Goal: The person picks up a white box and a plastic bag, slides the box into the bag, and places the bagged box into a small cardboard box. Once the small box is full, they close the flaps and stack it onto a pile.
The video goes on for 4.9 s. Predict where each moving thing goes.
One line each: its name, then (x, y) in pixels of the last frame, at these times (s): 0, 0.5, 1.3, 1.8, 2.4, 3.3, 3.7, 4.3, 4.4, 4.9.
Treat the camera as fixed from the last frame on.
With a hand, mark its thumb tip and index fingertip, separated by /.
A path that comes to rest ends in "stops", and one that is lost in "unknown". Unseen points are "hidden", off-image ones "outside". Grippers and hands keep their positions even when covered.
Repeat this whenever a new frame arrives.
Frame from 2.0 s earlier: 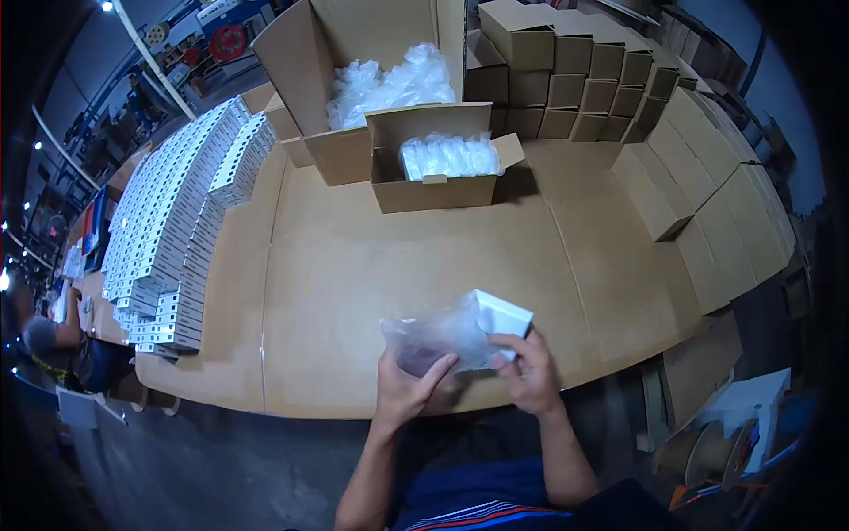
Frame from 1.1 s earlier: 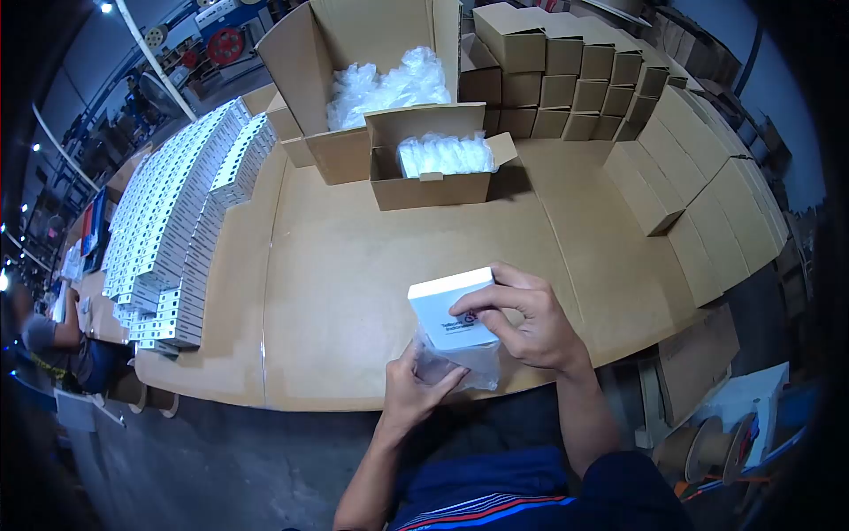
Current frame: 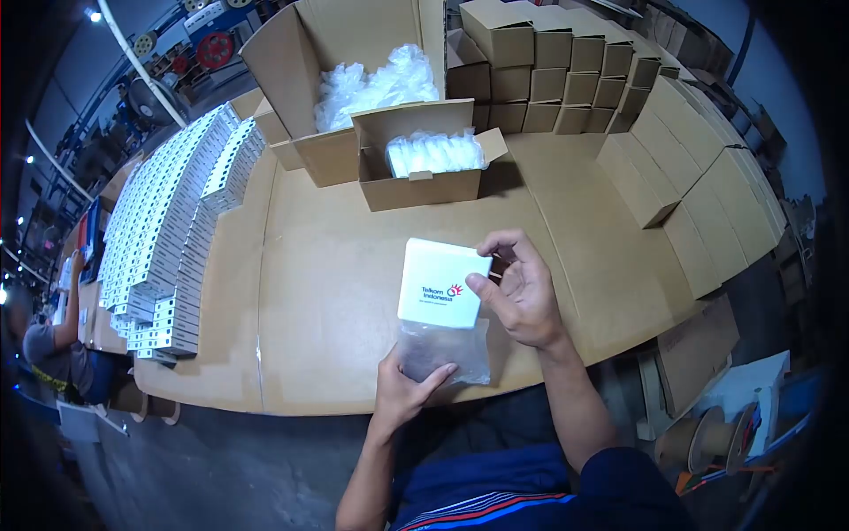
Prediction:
white product box: (443, 284) (462, 299) (428, 318) (446, 332) (452, 333) (446, 340) (445, 329) (408, 269) (400, 227) (374, 138)
clear plastic bag: (443, 352) (444, 352) (439, 355) (446, 332) (447, 339) (438, 342) (439, 332) (402, 272) (392, 224) (372, 137)
left hand: (454, 365)/(437, 339) (448, 365)/(432, 340) (400, 339)/(412, 323) (400, 341)/(415, 315) (421, 333)/(431, 320) (397, 325)/(410, 319) (433, 339)/(432, 323) (379, 279)/(376, 256) (362, 257)/(351, 231) (371, 206)/(354, 172)
right hand: (469, 280)/(478, 251) (487, 287)/(497, 263) (470, 318)/(461, 308) (485, 314)/(476, 301) (462, 338)/(457, 331) (459, 351)/(461, 328) (465, 334)/(466, 305) (430, 276)/(428, 257) (425, 233)/(429, 215) (378, 150)/(380, 136)

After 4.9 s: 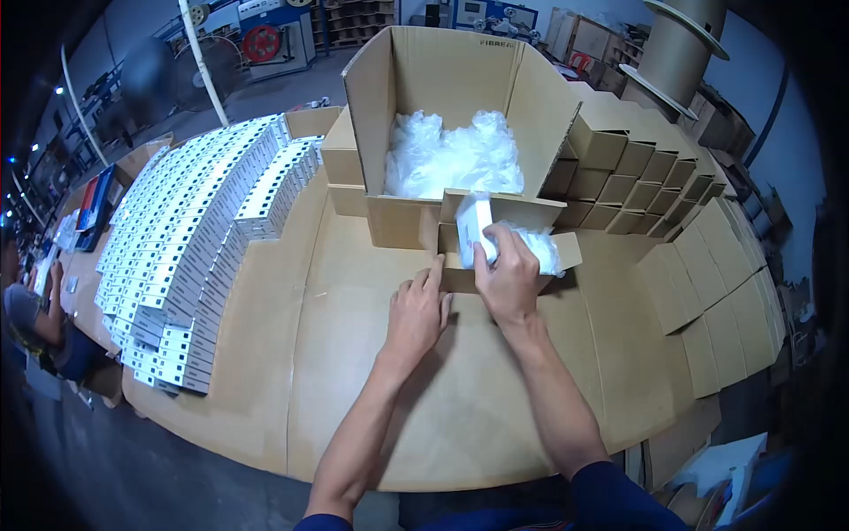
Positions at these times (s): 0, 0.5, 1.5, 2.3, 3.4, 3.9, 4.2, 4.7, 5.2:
white product box: (476, 231) (465, 241) stops
clear plastic bag: (474, 228) (465, 239) (469, 245) stops
white product box: hidden hidden (250, 219) (254, 237) (496, 119) (524, 134) (594, 295) (544, 411) (551, 419)
clear plastic bag: hidden hidden hidden hidden (425, 140) (485, 170) (528, 307) (513, 445) (517, 438)
left hand: (448, 296)/(438, 256) (446, 301)/(435, 259) (255, 240)/(245, 211) (253, 251)/(251, 234) (417, 156)/(414, 138) (464, 157)/(442, 161) (456, 333)/(453, 302) (497, 430)/(499, 442) (487, 442)/(478, 437)
right hand: (478, 246)/(486, 234) (465, 256)/(473, 257) (286, 225)/(264, 194) (283, 209)/(270, 189) (484, 136)/(477, 117) (511, 147)/(505, 148) (580, 310)/(563, 306) (530, 434)/(528, 428) (528, 445)/(527, 437)

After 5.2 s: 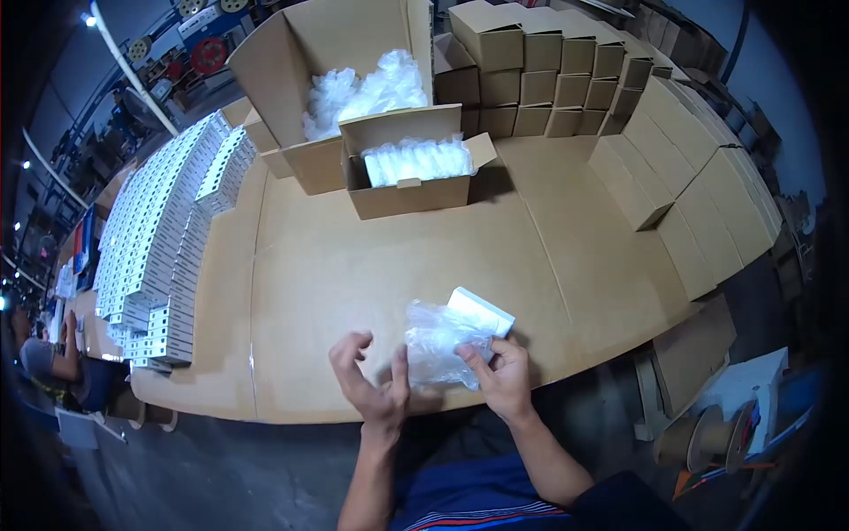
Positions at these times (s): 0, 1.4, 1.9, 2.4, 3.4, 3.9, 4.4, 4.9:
white product box: (479, 320) (491, 326) (491, 316) (486, 310) (455, 301) (446, 308) (464, 272) (440, 318)
clear plastic bag: (444, 345) (449, 350) (447, 342) (451, 365) (440, 352) (438, 362) (446, 366) (441, 356)
left hand: (391, 343)/(377, 336) (422, 334)/(405, 302) (373, 307)/(368, 281) (444, 375)/(431, 344) (443, 378)/(436, 347) (446, 378)/(440, 354) (451, 387)/(445, 366) (448, 373)/(434, 347)
right hand: (457, 352)/(459, 345) (489, 343)/(481, 352) (490, 340)/(481, 345) (493, 325)/(480, 325) (458, 346)/(459, 328) (451, 342)/(460, 334) (468, 286)/(457, 258) (454, 313)/(456, 288)

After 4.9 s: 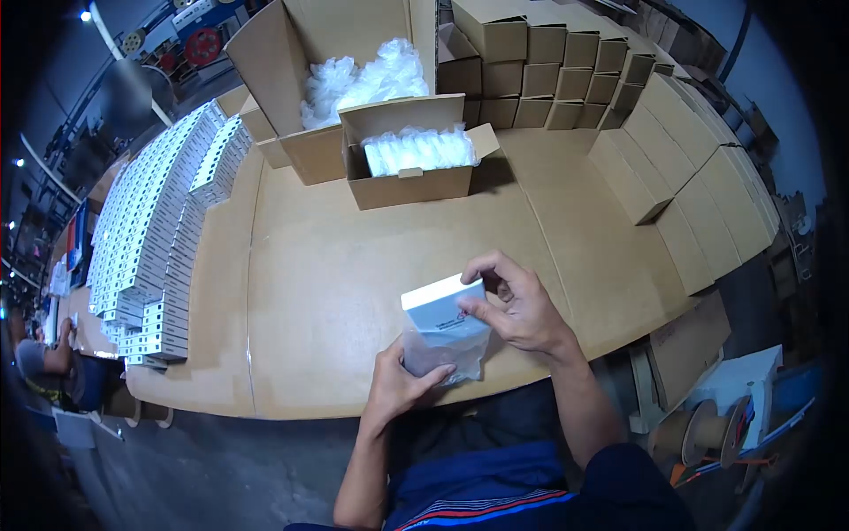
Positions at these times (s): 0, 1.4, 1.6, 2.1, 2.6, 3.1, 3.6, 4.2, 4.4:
white product box: (447, 311) (435, 343) (446, 343) (456, 341) (453, 344) (450, 345) (448, 337) (415, 281) (389, 194)
clear plastic bag: (444, 349) (436, 339) (446, 336) (450, 338) (450, 333) (453, 333) (446, 339) (410, 283) (391, 196)
left hand: (452, 366)/(437, 340) (387, 339)/(390, 298) (401, 341)/(405, 301) (422, 333)/(434, 329) (416, 325)/(422, 343) (408, 320)/(416, 340) (434, 347)/(433, 327) (384, 290)/(379, 263) (355, 232)/(341, 201)
right hand: (461, 305)/(464, 280) (475, 323)/(474, 314) (490, 313)/(489, 308) (480, 316)/(479, 310) (479, 319)/(480, 307) (461, 355)/(457, 330) (462, 347)/(457, 325) (447, 280)/(442, 264) (416, 205)/(421, 186)

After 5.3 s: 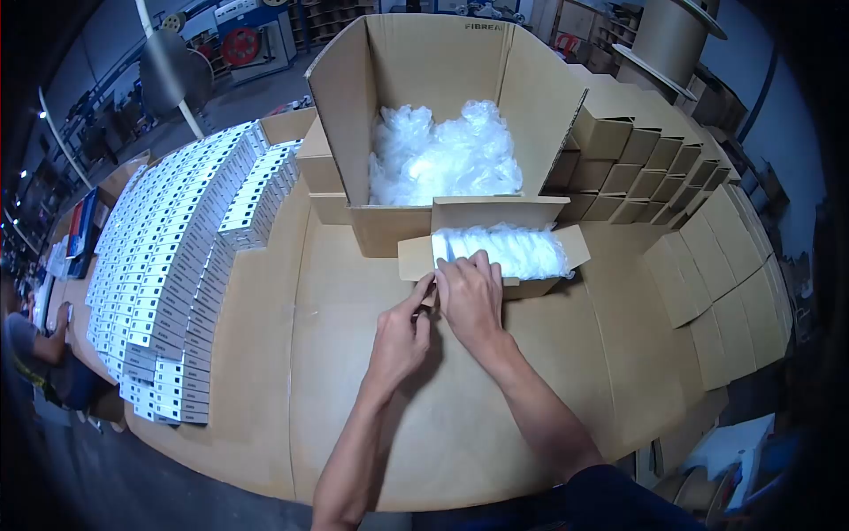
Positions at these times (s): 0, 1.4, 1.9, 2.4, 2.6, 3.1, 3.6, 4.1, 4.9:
white product box: hidden (238, 248) (276, 255) (516, 94) (515, 89) (513, 111) (542, 199) (546, 414) (548, 444)
clear plastic bag: hidden hidden hidden hidden hidden (459, 108) (485, 253) (499, 429) (532, 489)
left hand: (421, 314)/(428, 274) (241, 260)/(237, 246) (287, 296)/(275, 283) (462, 160)/(479, 142) (467, 173)/(477, 161) (444, 115)/(428, 105) (473, 266)/(470, 271) (460, 429)/(480, 424) (527, 468)/(536, 463)
right hand: (438, 277)/(444, 265) (271, 233)/(246, 200) (291, 265)/(274, 251) (515, 118)/(495, 101) (513, 112)/(498, 91) (475, 128)/(498, 101) (539, 225)/(520, 232) (526, 442)/(523, 433) (544, 468)/(532, 460)

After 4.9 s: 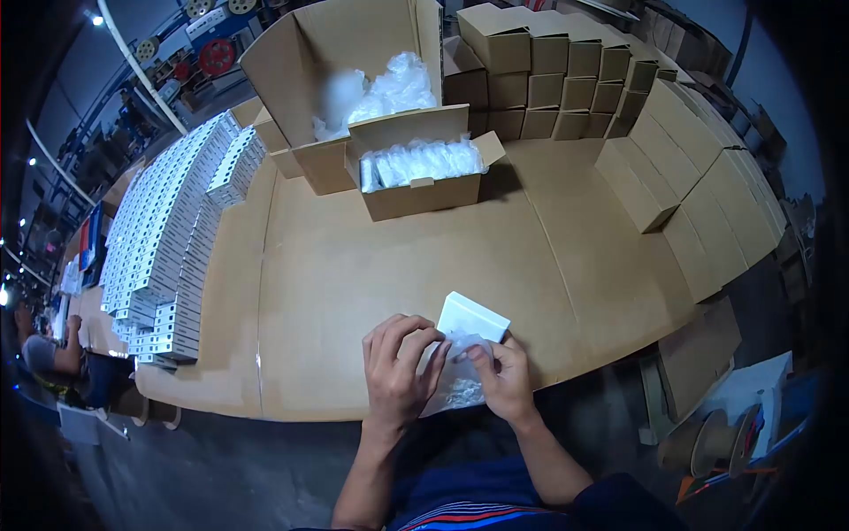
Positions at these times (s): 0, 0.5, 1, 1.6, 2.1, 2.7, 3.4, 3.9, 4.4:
white product box: (471, 327) (475, 330) (490, 344) (495, 332) (506, 303) (448, 332) (442, 342) (446, 350) (456, 344)
clear plastic bag: (454, 374) (464, 375) (442, 369) (438, 335) (447, 371) (450, 375) (445, 363) (447, 346) (454, 343)
left hand: (441, 345)/(439, 330) (460, 350)/(455, 341) (436, 330)/(432, 303) (457, 364)/(427, 328) (447, 391)/(433, 362) (459, 385)/(434, 348) (409, 358)/(420, 337) (403, 357)/(413, 322) (437, 353)/(427, 323)
right hand: (466, 351)/(461, 348) (467, 356)/(467, 348) (476, 374)/(486, 368) (474, 360)/(481, 351) (521, 313)/(546, 263) (480, 328)/(458, 322) (486, 331)/(478, 311) (490, 335)/(486, 319) (470, 352)/(473, 320)

